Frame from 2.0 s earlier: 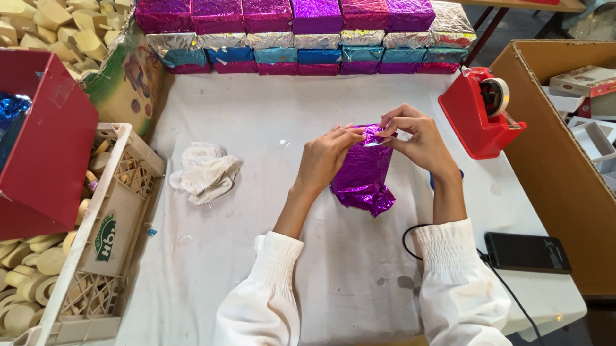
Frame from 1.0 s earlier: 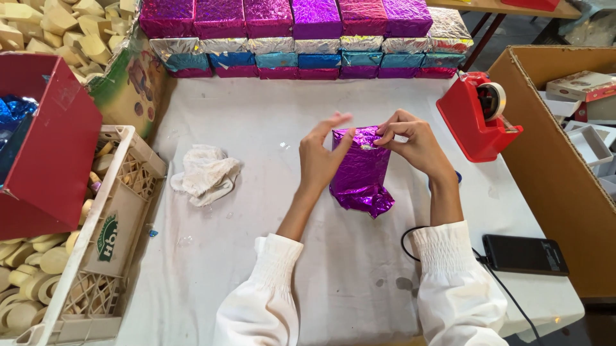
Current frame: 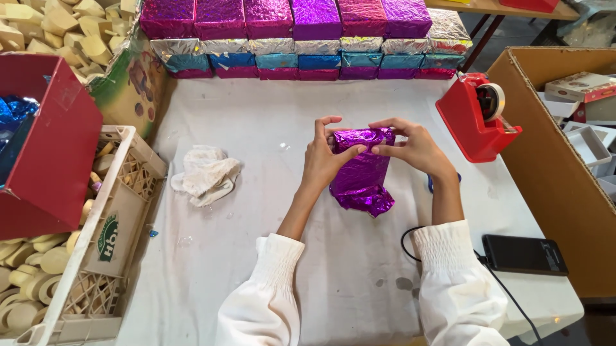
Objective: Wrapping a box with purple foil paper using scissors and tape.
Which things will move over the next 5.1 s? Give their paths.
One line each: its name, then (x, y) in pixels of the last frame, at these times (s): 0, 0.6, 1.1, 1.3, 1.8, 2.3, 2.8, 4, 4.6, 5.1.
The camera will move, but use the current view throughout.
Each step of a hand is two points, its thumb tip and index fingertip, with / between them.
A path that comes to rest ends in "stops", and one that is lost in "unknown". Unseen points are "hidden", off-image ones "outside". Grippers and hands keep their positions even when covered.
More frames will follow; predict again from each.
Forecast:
left hand: (365, 149)/(336, 119) (364, 152)/(339, 121) (366, 152)/(339, 117) (365, 154)/(351, 127) (366, 159)/(353, 141) stops
right hand: (374, 151)/(372, 125) (373, 155)/(371, 128) (372, 151)/(372, 130) (373, 152)/(372, 130) (375, 163)/(370, 129) (379, 151)/(374, 141) (373, 150)/(371, 144) (374, 140)/(379, 139) (377, 134)/(377, 130) (375, 142)/(380, 139)

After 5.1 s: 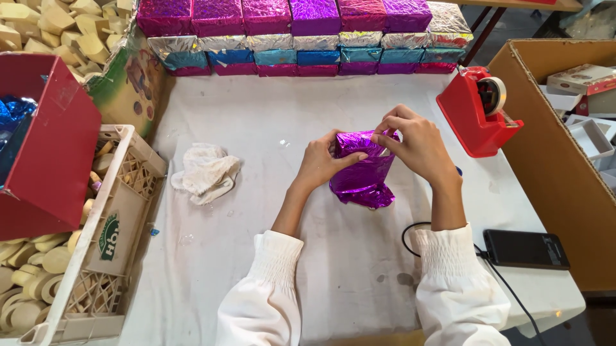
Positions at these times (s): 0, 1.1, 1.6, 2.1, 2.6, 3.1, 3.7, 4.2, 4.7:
small piece of clear tape: hidden hidden (388, 122) (378, 148) (376, 155) (370, 153) (372, 149) (371, 154) hidden
right hand: (374, 138)/(379, 135) (466, 104)/(472, 101) (394, 126)/(393, 116) (378, 156)/(378, 147) (381, 159)/(383, 154) (363, 169)/(370, 155) (377, 169)/(370, 149) (377, 163)/(377, 150) (364, 173)/(368, 173)

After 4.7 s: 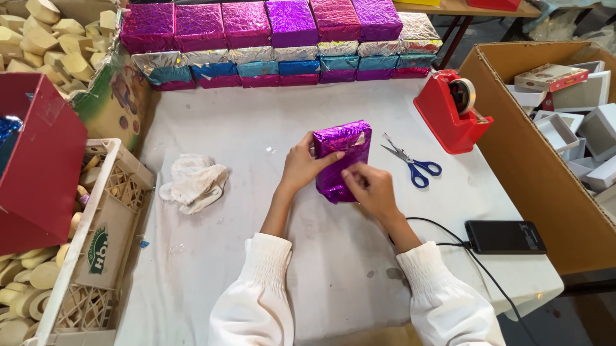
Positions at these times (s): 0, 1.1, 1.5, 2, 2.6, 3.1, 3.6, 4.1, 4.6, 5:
box wrapped in purple foil: (342, 160) (397, 111) (359, 141) (356, 154) (357, 155) (357, 154) (356, 155) (349, 159) stops
left hand: (343, 155)/(325, 140) (369, 158)/(347, 131) (346, 151)/(320, 116) (343, 140)/(337, 120) (373, 163)/(356, 123) (365, 149)/(361, 134) (365, 157)/(361, 151) (337, 134)/(349, 140) (384, 170)/(361, 157) (369, 149)/(368, 138)
right hand: (345, 173)/(349, 172) (406, 143)/(403, 131) (370, 160)/(373, 144) (378, 159)/(375, 138) (378, 157)/(378, 135) (374, 157)/(389, 143) (375, 160)/(377, 142) (374, 163)/(370, 146) (381, 158)/(388, 143) (370, 161)/(377, 144)

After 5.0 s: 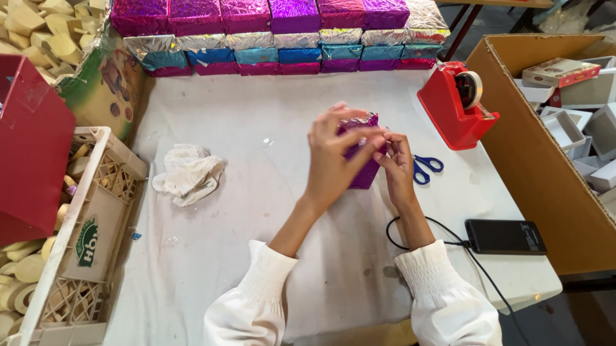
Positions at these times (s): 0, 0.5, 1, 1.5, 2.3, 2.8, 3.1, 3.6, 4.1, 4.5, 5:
left hand: (380, 143)/(379, 131) (340, 143)/(337, 140) (348, 150)/(342, 135) (361, 139)/(364, 126) (355, 154)/(349, 142) (367, 150)/(365, 137) (370, 154)/(364, 135) (354, 135)/(334, 119) (351, 154)/(341, 145) (355, 146)/(339, 121) (351, 150)/(338, 113)
right hand: (377, 155)/(385, 138) (378, 153)/(383, 138) (381, 157)/(382, 142) (378, 159)/(374, 145) (371, 155)/(377, 143) (374, 153)/(373, 150) (373, 155)/(373, 147) (373, 153)/(372, 146) (377, 152)/(373, 147) (377, 152)/(374, 151) (378, 152)/(390, 134)

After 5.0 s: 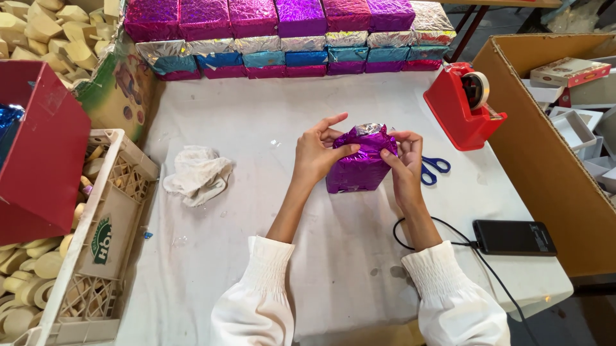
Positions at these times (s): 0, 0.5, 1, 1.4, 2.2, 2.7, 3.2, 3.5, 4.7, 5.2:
box wrapped in purple foil: (360, 160) (361, 164) (359, 165) (357, 163) (360, 157) (349, 148) (360, 152) (359, 153) (358, 157) (364, 157)
left hand: (357, 150)/(345, 113) (357, 153)/(353, 136) (350, 156)/(352, 146) (346, 150)/(349, 142) (352, 151)/(354, 146) (333, 150)/(344, 136) (347, 153)/(357, 144) (357, 143)/(351, 139) (359, 156)/(332, 124) (363, 157)/(336, 126)
right hand: (384, 151)/(396, 134) (386, 155)/(387, 147) (385, 155)/(385, 145) (381, 156)/(383, 146) (381, 153)/(376, 145) (379, 153)/(375, 143) (371, 158)/(367, 142) (371, 157)/(364, 143) (378, 152)/(388, 128) (415, 129)/(408, 111)

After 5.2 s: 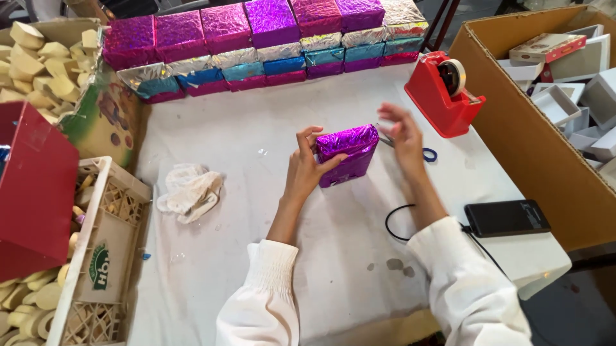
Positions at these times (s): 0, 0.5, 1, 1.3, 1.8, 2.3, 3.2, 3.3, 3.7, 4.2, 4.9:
box wrapped in purple foil: (346, 155) (348, 156) (348, 156) (347, 155) (344, 154) (342, 154) (341, 153) (340, 152) (338, 151) (338, 149) (339, 134)
strip of clear tape: hidden hidden (472, 80) (473, 94) (476, 101) (475, 122) (359, 150) (357, 150) (349, 148) hidden hidden
left hand: (345, 154)/(315, 128) (346, 153)/(317, 130) (346, 155)/(317, 130) (345, 153)/(318, 129) (343, 150)/(314, 128) (341, 150)/(313, 129) (339, 148)/(310, 127) (340, 147)/(312, 126) (338, 148)/(311, 127) (335, 145)/(308, 125) (338, 164)/(353, 149)
right hand: (392, 122)/(385, 105) (472, 90)/(480, 95) (476, 80)/(477, 80) (481, 96)/(488, 89) (483, 106)/(496, 99) (477, 117)/(486, 114) (353, 149)/(370, 147) (352, 149)/(368, 148) (348, 146)/(363, 156) (348, 158)/(367, 167) (374, 141)/(368, 135)

